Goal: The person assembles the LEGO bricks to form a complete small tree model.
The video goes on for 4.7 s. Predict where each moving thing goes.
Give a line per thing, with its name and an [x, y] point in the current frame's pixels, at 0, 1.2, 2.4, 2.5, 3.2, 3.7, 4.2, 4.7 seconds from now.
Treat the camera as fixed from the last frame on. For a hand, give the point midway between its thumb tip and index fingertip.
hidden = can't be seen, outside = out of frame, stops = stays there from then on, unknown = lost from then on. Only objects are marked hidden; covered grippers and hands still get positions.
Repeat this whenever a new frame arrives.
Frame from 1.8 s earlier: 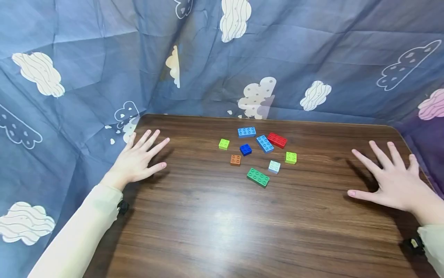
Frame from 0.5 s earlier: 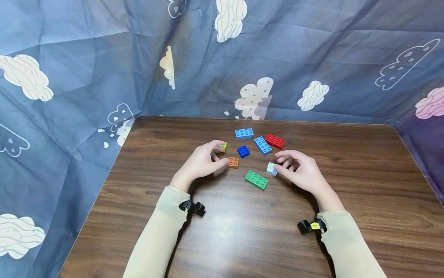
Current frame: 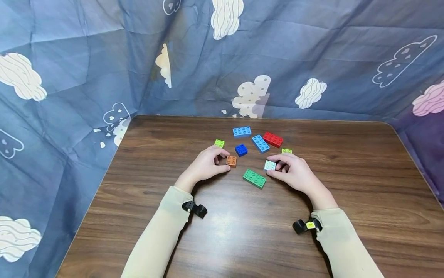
orange square brick: [231, 161] [247, 158] [249, 160] [249, 160] [249, 162] stops
pale blue square brick: [270, 166] [258, 152] [253, 152] [253, 152] [252, 155] stops
left hand: [237, 162] [253, 158] stops
right hand: [275, 166] [265, 150] [260, 152] [260, 152] [259, 154] stops

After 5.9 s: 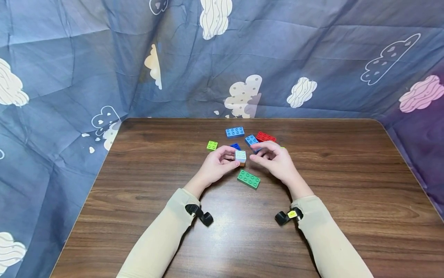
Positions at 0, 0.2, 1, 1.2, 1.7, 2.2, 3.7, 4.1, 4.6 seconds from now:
lime green square brick: hidden hidden [291, 146] [290, 145] [290, 145] [290, 146] [255, 143] [247, 147] [244, 150]
right hand: [259, 152] [275, 146] [297, 143] [296, 144] [296, 146] [296, 146] [263, 143] [254, 147] [252, 150]

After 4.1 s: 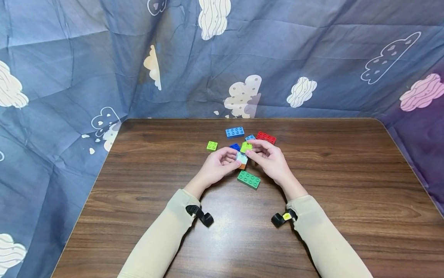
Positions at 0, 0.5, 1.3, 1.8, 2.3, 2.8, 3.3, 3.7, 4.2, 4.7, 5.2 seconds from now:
orange square brick: [242, 166] [243, 166] [242, 167] [241, 168] [241, 169] [241, 168] [241, 168] [243, 166] [253, 162] [272, 155] [269, 160]
pale blue square brick: [241, 158] [242, 160] [241, 161] [241, 162] [241, 164] [241, 163] [241, 162] [241, 161] [253, 155] [272, 149] [268, 153]
lime green square brick: [246, 148] [244, 150] [243, 152] [243, 154] [242, 155] [243, 154] [243, 153] [243, 152] [256, 148] [275, 141] [270, 146]
left hand: [246, 159] [246, 159] [246, 159] [245, 160] [246, 161] [246, 160] [246, 159] [246, 159] [246, 160] [248, 165] [252, 170]
right hand: [254, 147] [251, 150] [250, 152] [250, 153] [249, 155] [250, 154] [250, 153] [251, 153] [263, 149] [282, 142] [277, 147]

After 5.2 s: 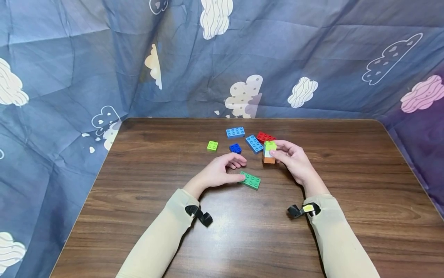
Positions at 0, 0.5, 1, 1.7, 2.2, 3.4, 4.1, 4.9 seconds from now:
orange square brick: [269, 161] [267, 163] [269, 164] [267, 165] [254, 170] [246, 172] stops
pale blue square brick: [268, 154] [266, 156] [267, 158] [265, 160] [252, 165] [244, 167] stops
lime green square brick: [271, 146] [267, 148] [267, 150] [265, 151] [253, 156] [244, 162] stops
long green brick: [250, 180] [250, 180] [248, 179] [243, 167] [235, 151] [241, 153] stops
left hand: [252, 170] [254, 176] [254, 177] [248, 166] [240, 151] [244, 153] stops
right hand: [277, 148] [274, 149] [274, 149] [271, 151] [261, 157] [252, 160] stops

